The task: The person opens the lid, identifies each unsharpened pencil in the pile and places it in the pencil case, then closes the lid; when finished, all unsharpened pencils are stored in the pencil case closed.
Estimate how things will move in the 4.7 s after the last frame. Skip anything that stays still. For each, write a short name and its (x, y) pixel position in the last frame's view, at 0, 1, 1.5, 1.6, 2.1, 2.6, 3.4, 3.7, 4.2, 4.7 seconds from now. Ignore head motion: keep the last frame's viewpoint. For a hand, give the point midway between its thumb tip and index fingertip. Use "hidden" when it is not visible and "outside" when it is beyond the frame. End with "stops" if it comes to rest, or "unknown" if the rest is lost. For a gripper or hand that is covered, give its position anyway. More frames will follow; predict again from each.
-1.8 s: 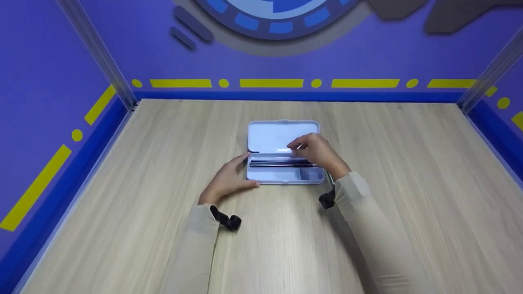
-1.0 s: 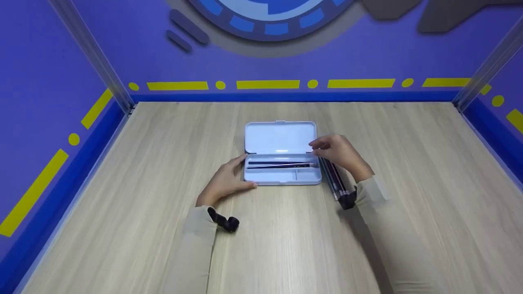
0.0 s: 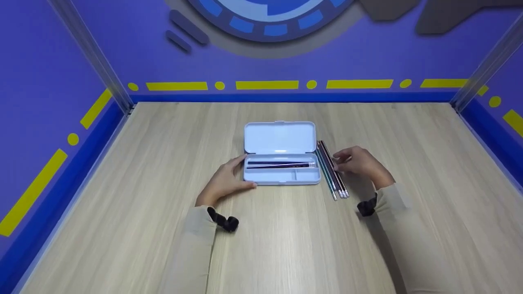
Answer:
dark unsharpened pencil: (335, 167) (338, 167) (343, 167) (343, 167) (344, 164) (335, 151) (304, 138) (297, 141) (290, 149) (281, 160)
right hand: (337, 166) (340, 168) (340, 169) (341, 168) (342, 166) (337, 153) (308, 144) (299, 146) (293, 152) (296, 153)

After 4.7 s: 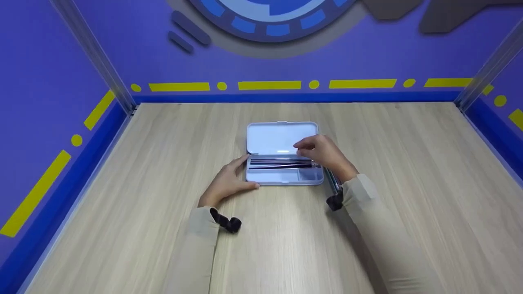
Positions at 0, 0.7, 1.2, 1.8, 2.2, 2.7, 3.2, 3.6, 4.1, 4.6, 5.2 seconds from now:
red unsharpened pencil: (335, 170) (335, 170) (335, 170) (340, 169) (344, 173) (341, 168) (337, 153) (325, 142) (303, 140) (288, 149) (283, 162)
right hand: (299, 154) (319, 156) (334, 163) (340, 170) (342, 172) (341, 169) (339, 155) (327, 145) (308, 146) (293, 153) (293, 156)

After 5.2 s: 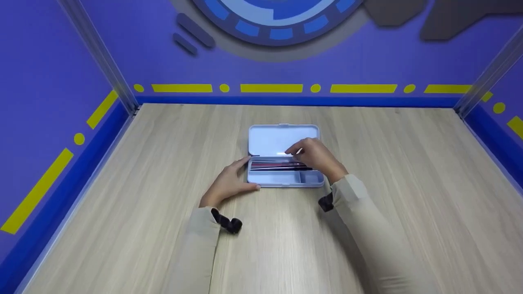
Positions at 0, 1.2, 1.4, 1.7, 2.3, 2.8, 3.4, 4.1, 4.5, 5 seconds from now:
pale blue hinged pencil case: (285, 156) (285, 156) (285, 156) (285, 156) (284, 156) (284, 156) (285, 157) (285, 165) (284, 170) (285, 169)
right hand: (294, 159) (300, 132) (296, 132) unknown

